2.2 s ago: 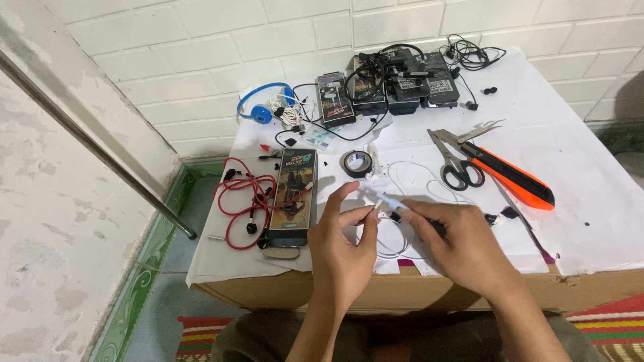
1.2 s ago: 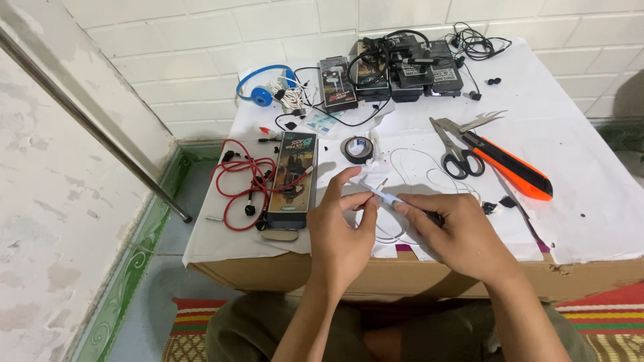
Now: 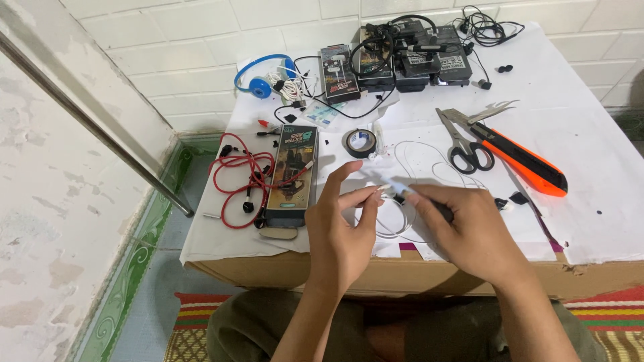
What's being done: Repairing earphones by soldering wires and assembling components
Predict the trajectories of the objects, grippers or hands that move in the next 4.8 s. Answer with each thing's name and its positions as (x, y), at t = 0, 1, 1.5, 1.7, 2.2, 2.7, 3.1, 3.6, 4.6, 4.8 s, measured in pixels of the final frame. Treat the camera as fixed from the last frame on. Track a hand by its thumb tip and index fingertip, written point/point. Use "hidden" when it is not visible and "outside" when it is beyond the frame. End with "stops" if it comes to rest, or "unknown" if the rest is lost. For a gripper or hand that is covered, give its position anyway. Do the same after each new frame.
light blue pen-shaped tool: (406, 191) (401, 197) (400, 196) (397, 197) (401, 193) (400, 191) (399, 194) (407, 181) (417, 180) (407, 187)
left hand: (374, 195)/(363, 162) (369, 197)/(356, 156) (370, 196)/(357, 156) (368, 195)/(356, 154) (375, 198)/(348, 147) (370, 198)/(353, 147) (372, 195)/(344, 148) (368, 192)/(351, 150) (380, 201)/(358, 149) (389, 206)/(375, 162)
right hand: (419, 201)/(405, 197) (417, 205)/(401, 212) (415, 208)/(398, 202) (417, 209)/(399, 201) (416, 201)/(405, 219) (415, 202)/(401, 210) (413, 202)/(398, 201) (422, 192)/(409, 197) (425, 189)/(407, 194) (417, 201)/(401, 176)

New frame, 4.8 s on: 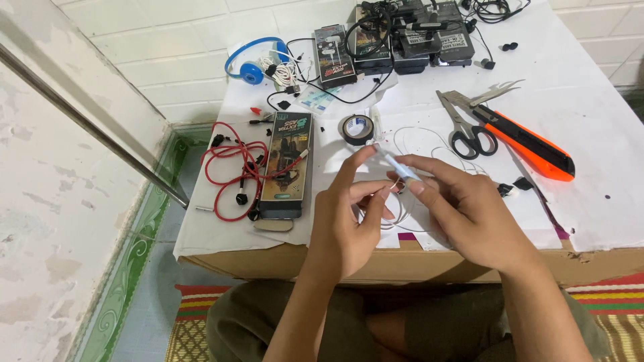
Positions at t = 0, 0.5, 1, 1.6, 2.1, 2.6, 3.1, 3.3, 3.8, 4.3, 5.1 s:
light blue pen-shaped tool: (406, 175) (406, 170) (405, 171) (400, 181) (397, 183) (401, 201) (399, 151) (390, 146) (370, 133) (373, 123) (388, 132)
white wired earphones: (394, 193) (397, 192) (395, 190) (392, 193) (390, 192) (399, 187) (391, 171) (395, 169) (395, 155) (387, 152) (386, 150)
left hand: (387, 196)/(372, 149) (392, 194)/(398, 184) (371, 181)/(389, 178) (374, 187)/(386, 167) (373, 190)/(389, 175) (388, 185)/(394, 185) (387, 123)/(385, 135) (383, 117)/(383, 131) (362, 104)/(369, 111) (360, 105)/(361, 112) (372, 115)/(373, 114)
right hand: (416, 189)/(400, 163) (421, 182)/(404, 163) (420, 184)/(398, 176) (414, 191)/(392, 179) (410, 199)/(392, 177) (424, 176)/(410, 201) (403, 107)/(412, 139) (390, 98)/(400, 134) (425, 64)/(421, 100) (381, 95)/(390, 118) (382, 89)/(411, 118)

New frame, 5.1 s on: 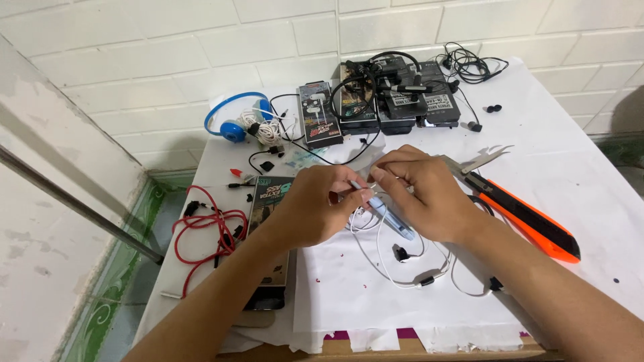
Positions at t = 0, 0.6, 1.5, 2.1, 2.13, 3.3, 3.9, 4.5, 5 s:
white wired earphones: (382, 233) (392, 225) (386, 230) (394, 228) (394, 228) (389, 235) (389, 236) (394, 236) (395, 233)
left hand: (366, 195)/(367, 190) (357, 190)/(360, 189) (360, 190)/(361, 190) (367, 191)/(367, 189) (367, 191)/(367, 189) (364, 197)/(362, 193) (362, 189)/(361, 188) (359, 178)/(360, 187) (366, 211)/(362, 150)
right hand: (377, 171)/(408, 202) (418, 129)/(418, 166) (381, 174)/(384, 187) (402, 141)/(404, 158) (406, 137)/(407, 155) (376, 187)/(371, 190) (375, 215)/(378, 207) (376, 213)/(391, 214) (381, 206)/(395, 210)

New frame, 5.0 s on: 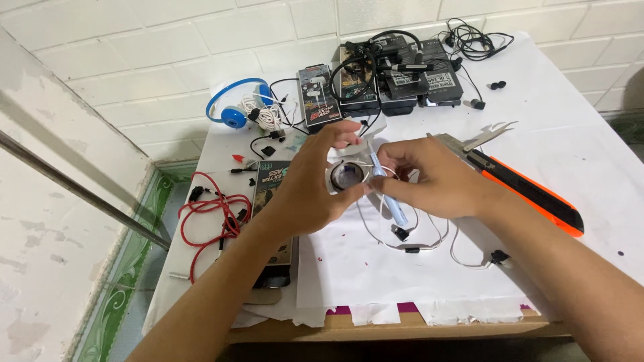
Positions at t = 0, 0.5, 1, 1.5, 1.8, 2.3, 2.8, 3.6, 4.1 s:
light blue pen-shaped tool: (385, 190) (389, 190) (385, 187) (377, 200) (371, 201) (399, 186) (421, 184) (418, 205) (418, 205)
white wired earphones: (394, 209) (398, 199) (399, 197) (394, 191) (394, 189) (386, 183) (388, 169) (383, 175) (385, 176)
left hand: (365, 188)/(359, 127) (342, 163)/(356, 149) (358, 160)/(357, 135) (347, 150)/(358, 147) (348, 153)/(356, 139) (357, 156)/(341, 127) (355, 172)/(363, 144) (350, 158)/(359, 151) (350, 156)/(356, 158)
right hand: (379, 183)/(394, 187) (380, 177)/(395, 188) (380, 181)/(394, 194) (370, 170)/(379, 187) (378, 171)/(378, 178) (392, 141)/(390, 161) (414, 137)/(410, 164) (396, 141)/(399, 163) (392, 145)/(397, 181)

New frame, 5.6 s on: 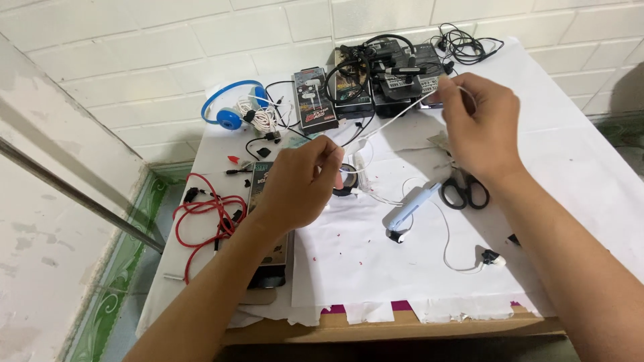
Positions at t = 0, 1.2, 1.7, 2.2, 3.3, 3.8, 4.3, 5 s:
white wired earphones: (377, 176) (371, 177) (372, 172) (368, 159) (373, 171) (380, 172) (389, 178) (391, 183)
left hand: (336, 154)/(342, 164) (334, 150)/(343, 149) (327, 134)/(343, 153) (270, 110)/(288, 105) (346, 161)/(341, 135) (341, 163)/(341, 157) (330, 154)/(286, 115) (350, 179)/(349, 179)
right hand: (447, 81)/(431, 98) (381, 159)/(375, 165) (395, 143)/(390, 159) (406, 143)/(397, 155) (402, 152)/(392, 159) (418, 125)/(414, 138) (418, 119)/(413, 151) (401, 166)/(416, 168)

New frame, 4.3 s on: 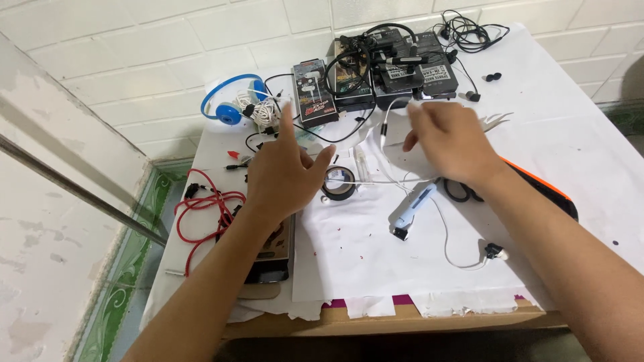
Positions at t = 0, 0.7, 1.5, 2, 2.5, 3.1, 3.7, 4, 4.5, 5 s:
light blue pen-shaped tool: (420, 202) (420, 202) (420, 197) (429, 92) (390, 133) (422, 96) (372, 155) (374, 152) (375, 156) (374, 167)
white wired earphones: (390, 171) (392, 176) (384, 168) (390, 188) (393, 183) (389, 139) (387, 145) (387, 145) (384, 145) (379, 145)
left hand: (330, 147)/(284, 108) (350, 173)/(350, 172) (360, 174)/(351, 171) (360, 166)/(343, 174) (359, 165)/(353, 163) (346, 152)/(355, 149) (346, 151)/(354, 151) (348, 155)/(357, 145) (351, 158)/(358, 154) (351, 158)/(355, 159)
right hand: (419, 110)/(415, 143) (402, 159)/(418, 161) (394, 200)/(412, 209) (423, 104)/(417, 108) (383, 131)/(382, 161) (420, 103)/(411, 127) (369, 160)/(376, 181) (374, 156)/(378, 178) (370, 164)/(362, 157) (369, 173)/(362, 133)

